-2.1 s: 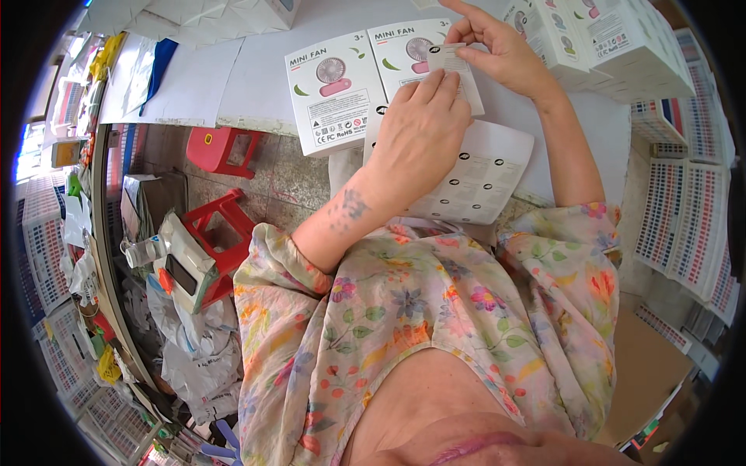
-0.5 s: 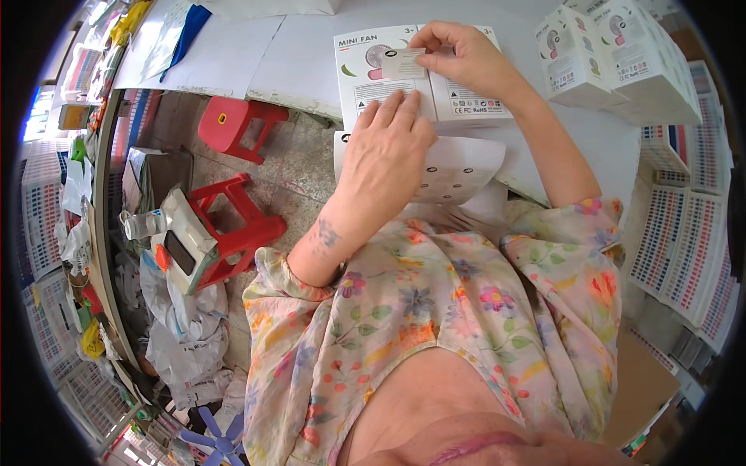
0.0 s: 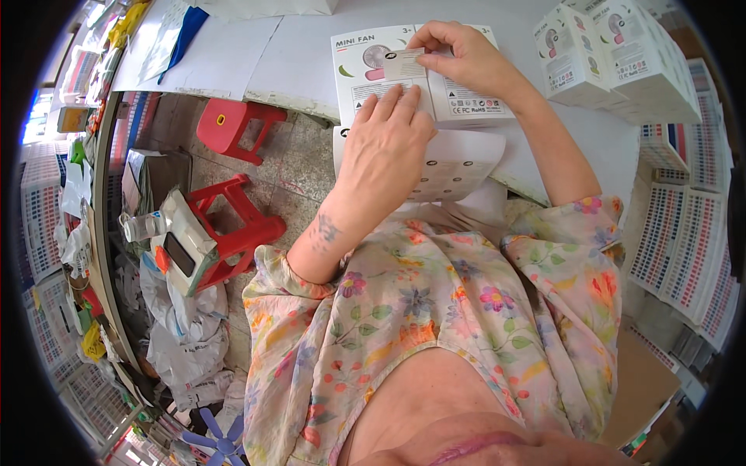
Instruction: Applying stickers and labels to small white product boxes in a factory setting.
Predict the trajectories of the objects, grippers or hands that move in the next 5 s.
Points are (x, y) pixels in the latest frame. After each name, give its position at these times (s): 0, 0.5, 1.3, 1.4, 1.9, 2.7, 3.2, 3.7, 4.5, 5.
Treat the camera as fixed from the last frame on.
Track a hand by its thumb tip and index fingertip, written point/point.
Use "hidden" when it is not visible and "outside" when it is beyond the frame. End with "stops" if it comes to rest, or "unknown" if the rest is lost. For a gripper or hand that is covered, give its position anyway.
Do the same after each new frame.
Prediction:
sticker sheet: (452, 163) (442, 157) (420, 146) (423, 147) (417, 158) (457, 191) (427, 175) (490, 167) (595, 174) (600, 141)
white mini fan box: (380, 76) (381, 72) (379, 70) (378, 70) (382, 75) (444, 72) (386, 61) (469, 39) (611, 47) (608, 34)
white mini fan box: (466, 76) (466, 76) (460, 69) (459, 70) (464, 69) (445, 131) (438, 85) (520, 47) (682, 63) hidden
clear label sticker: (403, 64) (403, 65) (393, 64) (393, 65) (400, 66) (466, 52) (383, 34) hidden hidden hidden
left hand: (428, 130)/(415, 124) (425, 119)/(414, 111) (407, 105)/(399, 102) (407, 105)/(399, 102) (382, 131)/(376, 130) (407, 167)/(399, 165) (390, 143)/(385, 143) (475, 125)/(475, 127) (602, 97)/(602, 99) (611, 76)/(607, 73)
right hand: (422, 61)/(414, 53) (428, 69)/(416, 43) (456, 125)/(460, 72) (474, 120)/(486, 72) (493, 83)/(488, 66) (513, 84)/(488, 65) (469, 89)/(452, 64) (509, 100)/(521, 46) unknown

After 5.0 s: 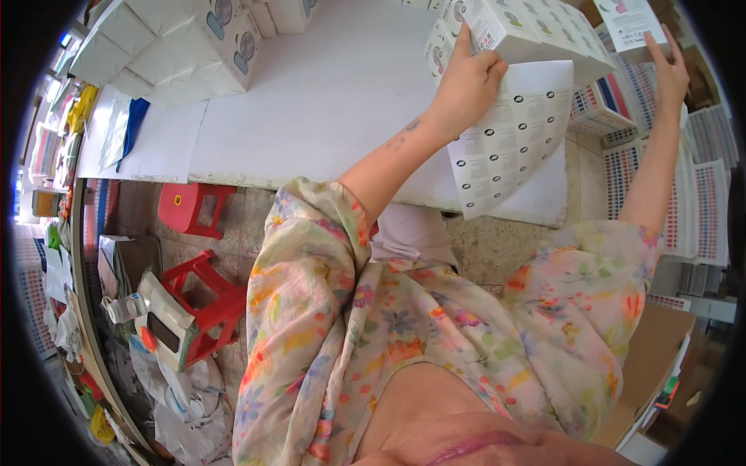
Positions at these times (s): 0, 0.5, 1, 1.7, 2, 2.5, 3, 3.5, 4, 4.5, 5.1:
sticker sheet: (511, 134) (502, 164) (436, 215) (372, 208) (347, 188) (342, 205) (342, 213) (350, 214) (369, 220) (392, 220) (380, 225)
white mini fan box: (495, 29) (495, 49) (482, 25) stops
white mini fan box: (629, 21) (606, 24) stops
white mini fan box: hidden hidden hidden outside (304, 102) (280, 138) (275, 143) (295, 142) stops
white mini fan box: hidden hidden hidden (294, 11) (294, 11) (303, 14) (349, 42) (366, 101) (365, 115) stops
left hand: (503, 68)/(501, 66) (480, 112)/(472, 111) (413, 203)/(404, 201) (344, 197)/(336, 197) (324, 178)/(315, 181) (325, 204)/(323, 200) (316, 205)/(312, 203) (324, 199)/(317, 203) (335, 216)/(331, 214) (354, 216)/(347, 204) (364, 209)/(356, 204)
right hand: (649, 35)/(661, 26) (627, 34)/(637, 21) outside outside (342, 88)/(349, 71) (291, 10)/outside (372, 46)/(371, 20) (401, 113)/(400, 85) (411, 177)/(399, 152) (437, 190)/(430, 172) (401, 197)/(394, 190)

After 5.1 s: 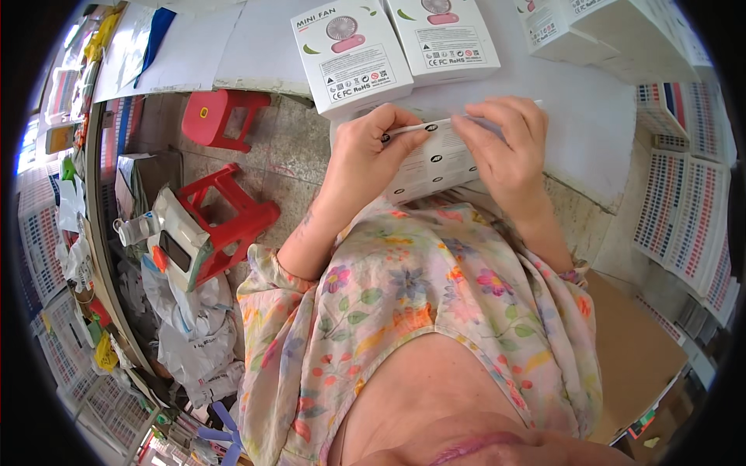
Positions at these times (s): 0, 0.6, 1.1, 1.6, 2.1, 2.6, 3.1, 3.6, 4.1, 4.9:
sticker sheet: (437, 157) (436, 163) (416, 158) (446, 165) (496, 147) (501, 142) (495, 129) (497, 125) (491, 128) (491, 126)
white mini fan box: (445, 31) (445, 31) (445, 31) (445, 31) (439, 23) stops
clear label sticker: hidden hidden hidden (506, 123) (474, 27) (470, 17) (457, 13) stops
left hand: (421, 135)/(412, 128) (420, 137)/(415, 137) (406, 123)/(427, 136) (448, 142)/(443, 138) (469, 121)/(467, 105) (467, 116)/(464, 103) (466, 90)/(462, 80) (468, 80)/(464, 69) (468, 67)/(467, 55) (466, 73)/(463, 65)
right hand: (467, 130)/(463, 120) (462, 141)/(465, 116) (436, 160)/(418, 150) (488, 136)/(487, 117) (488, 23)/outside (494, 26)/outside (480, 15)/outside (473, 14)/outside (475, 4)/outside (473, 1)/outside

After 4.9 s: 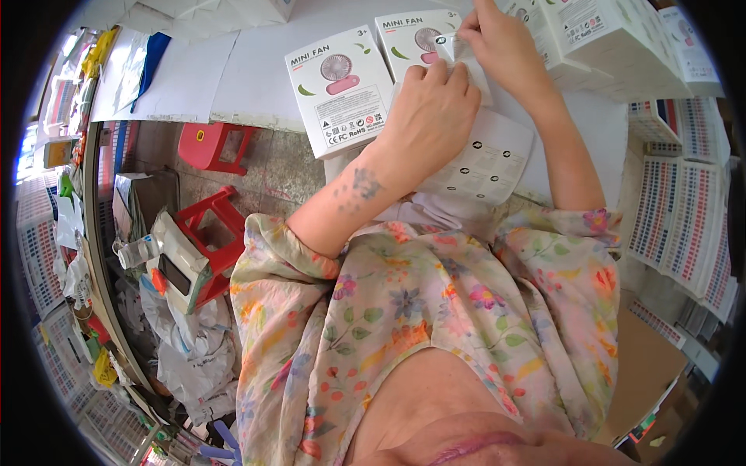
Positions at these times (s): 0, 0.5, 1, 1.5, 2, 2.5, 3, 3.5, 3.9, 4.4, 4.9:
sticker sheet: (484, 161) (478, 161) (479, 159) (478, 162) (485, 164) (487, 160) (485, 164) (484, 155) (481, 157) (476, 160) (430, 177)
white mini fan box: (429, 56) (429, 57) (429, 58) (432, 64) (439, 64) (428, 54) (436, 53) (425, 50) (431, 54) (430, 55) (414, 79)
left hand: (459, 108)/(457, 99) (460, 107)/(457, 100) (461, 105)/(457, 98) (462, 105)/(459, 93) (463, 104)/(460, 93) (463, 105)/(463, 96) (468, 103)/(462, 96) (456, 95)/(454, 90) (458, 101)/(454, 93) (457, 107)/(455, 95) (396, 161)/(396, 142)
right hand: (466, 32)/outside (468, 27)/outside (459, 23)/outside (465, 24)/outside (468, 19)/outside (476, 33)/outside (475, 18)/outside (473, 37)/outside (484, 29)/outside (465, 22)/outside (390, 56)/(380, 34)

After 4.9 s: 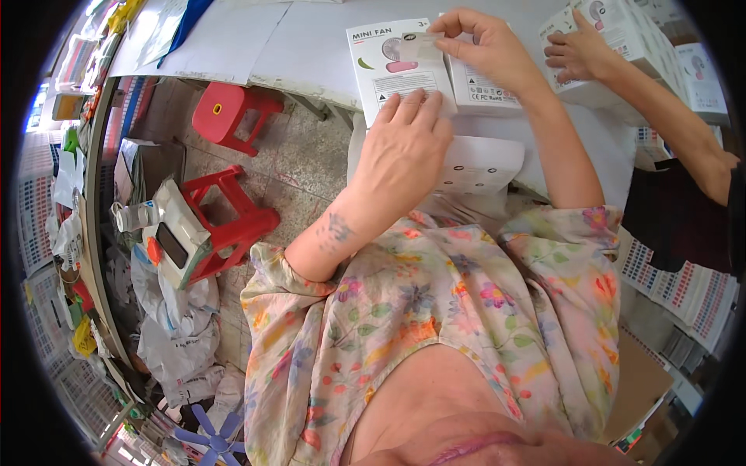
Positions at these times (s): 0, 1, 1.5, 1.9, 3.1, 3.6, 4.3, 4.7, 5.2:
sticker sheet: (466, 165) (467, 151) (462, 151) (460, 151) (445, 178) (475, 188) (511, 211) (450, 175) (427, 155)
white mini fan box: (400, 70) (400, 67) (400, 67) (400, 65) (427, 67) (476, 74) (536, 102) (612, 112) (624, 116)
white mini fan box: (480, 76) (480, 76) (480, 76) (480, 76) (393, 118) (468, 80) (551, 47) (637, 92) (631, 79)
clear label sticker: (421, 48) (423, 58) (422, 58) (420, 58) (448, 44) (487, 53) hidden hidden hidden
left hand: (437, 146)/(438, 128) (429, 125)/(431, 110) (434, 115)/(429, 104) (426, 121)/(426, 110) (374, 151)/(380, 156) (421, 144)/(427, 155) (475, 179)/(475, 185) (403, 144)/(400, 153) (375, 123)/(370, 128)
right hand: (441, 51)/(432, 30) (436, 52)/(429, 44) (445, 45)/(452, 7) (424, 39)/outside (488, 56)/(453, 49) (521, 61)/(479, 54) (518, 111)/(524, 41) (612, 111)/(625, 75) (624, 117)/(635, 80)

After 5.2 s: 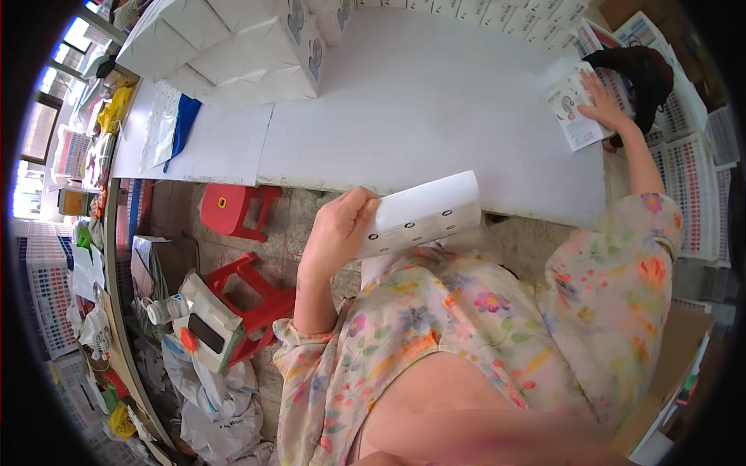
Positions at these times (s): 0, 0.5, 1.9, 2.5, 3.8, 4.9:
sticker sheet: (420, 216) (408, 218) (449, 188) (496, 191) (452, 162) (496, 231)
white mini fan box: (574, 76) (580, 69) (599, 80) (599, 80) (599, 80) hidden
white mini fan box: hidden hidden outside (514, 51) (370, 92) (407, 139)
white mini fan box: hidden hidden hidden hidden outside (466, 97)
left hand: (372, 202)/(369, 205) (376, 197)/(373, 200) (411, 172)/(405, 177) (459, 173)/(452, 169) (400, 146)/(394, 148) (434, 225)/(428, 221)

